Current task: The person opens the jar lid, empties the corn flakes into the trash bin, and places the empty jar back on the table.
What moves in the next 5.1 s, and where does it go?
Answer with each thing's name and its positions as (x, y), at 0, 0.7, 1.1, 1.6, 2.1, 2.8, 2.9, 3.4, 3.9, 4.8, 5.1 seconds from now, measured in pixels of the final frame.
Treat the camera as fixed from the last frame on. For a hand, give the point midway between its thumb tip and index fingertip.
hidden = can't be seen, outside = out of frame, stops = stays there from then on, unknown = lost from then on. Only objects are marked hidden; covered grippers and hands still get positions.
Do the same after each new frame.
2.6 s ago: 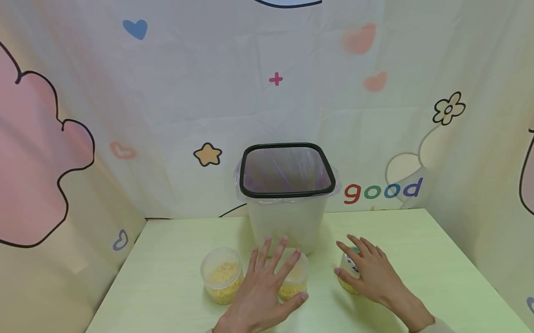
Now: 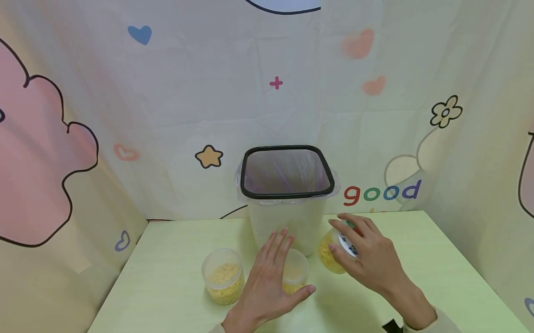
clear plastic jar: (336, 252) (313, 246) (300, 248) (291, 253) (285, 252) (281, 252) (281, 252) (281, 253) stops
round jar lid with colorful label: (349, 243) (329, 236) (316, 239) (303, 243) (297, 245) (296, 246) (298, 247) (299, 247) (300, 250) (296, 254) (296, 255)
left hand: (303, 253) (303, 248) (301, 245) (298, 243) (292, 241) (288, 242) (288, 244) (287, 246) stops
right hand: (329, 231) (310, 225) (299, 228) (286, 231) (279, 232) (279, 236) (283, 233) (287, 235) (286, 241) (288, 258) (286, 252)

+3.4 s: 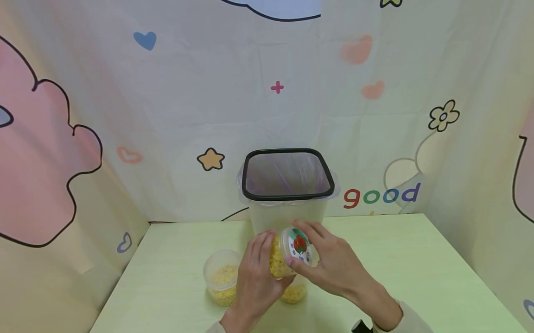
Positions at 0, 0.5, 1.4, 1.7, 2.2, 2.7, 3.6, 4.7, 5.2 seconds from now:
round jar lid with colorful label: (300, 247) (300, 250) (297, 255) (297, 255) (300, 252) (302, 254) (296, 258) (304, 257) (298, 258)
right hand: (288, 236) (287, 242) (289, 259) (287, 253) (290, 236) (290, 245) (287, 260) (288, 247) (288, 261)

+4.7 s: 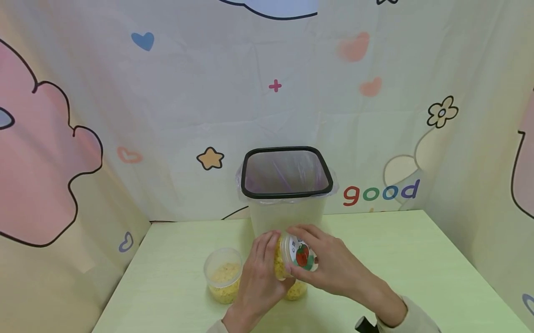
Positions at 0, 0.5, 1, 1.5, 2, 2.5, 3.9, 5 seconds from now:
round jar lid with colorful label: (303, 253) (297, 255) (299, 252) (300, 251) (300, 253) (313, 248) (343, 257) (352, 266)
right hand: (287, 244) (287, 257) (284, 244) (285, 241) (288, 253) (300, 248) (330, 251) (340, 260)

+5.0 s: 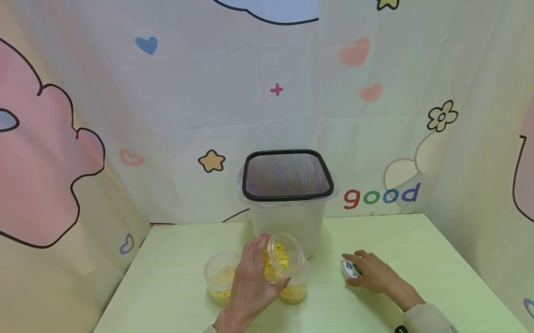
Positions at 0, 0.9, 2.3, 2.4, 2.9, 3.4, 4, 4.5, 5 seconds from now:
clear plastic jar: (282, 257) (279, 257) (265, 247) (264, 246) (258, 233) (254, 215) (257, 192) (257, 176) (259, 168)
left hand: (280, 251) (277, 250) (264, 241) (263, 240) (258, 228) (255, 211) (256, 190) (258, 176) (259, 167)
right hand: (341, 263) (341, 265) (326, 241) (326, 238) (320, 220) (318, 198) (317, 180) (317, 169) (317, 165)

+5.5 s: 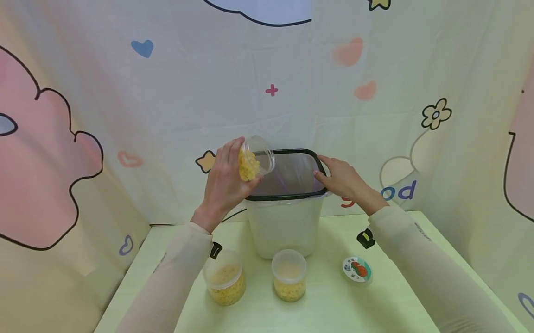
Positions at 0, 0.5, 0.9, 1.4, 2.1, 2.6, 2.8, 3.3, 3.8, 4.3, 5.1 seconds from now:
clear plastic jar: (255, 159) (256, 154) (260, 150) (262, 153) (262, 156) stops
left hand: (256, 159) (257, 155) (260, 152) (264, 154) stops

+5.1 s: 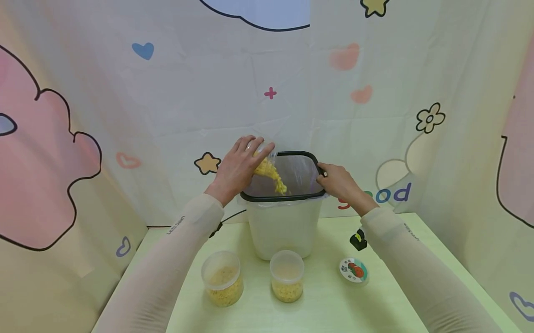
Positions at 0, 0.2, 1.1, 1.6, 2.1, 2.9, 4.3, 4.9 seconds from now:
clear plastic jar: (263, 160) (263, 160) (264, 161) (265, 162) (266, 161) (268, 163) (272, 163) (277, 169)
left hand: (265, 157) (265, 157) (266, 157) (266, 157) (266, 158) (267, 160) (270, 161) (275, 166)

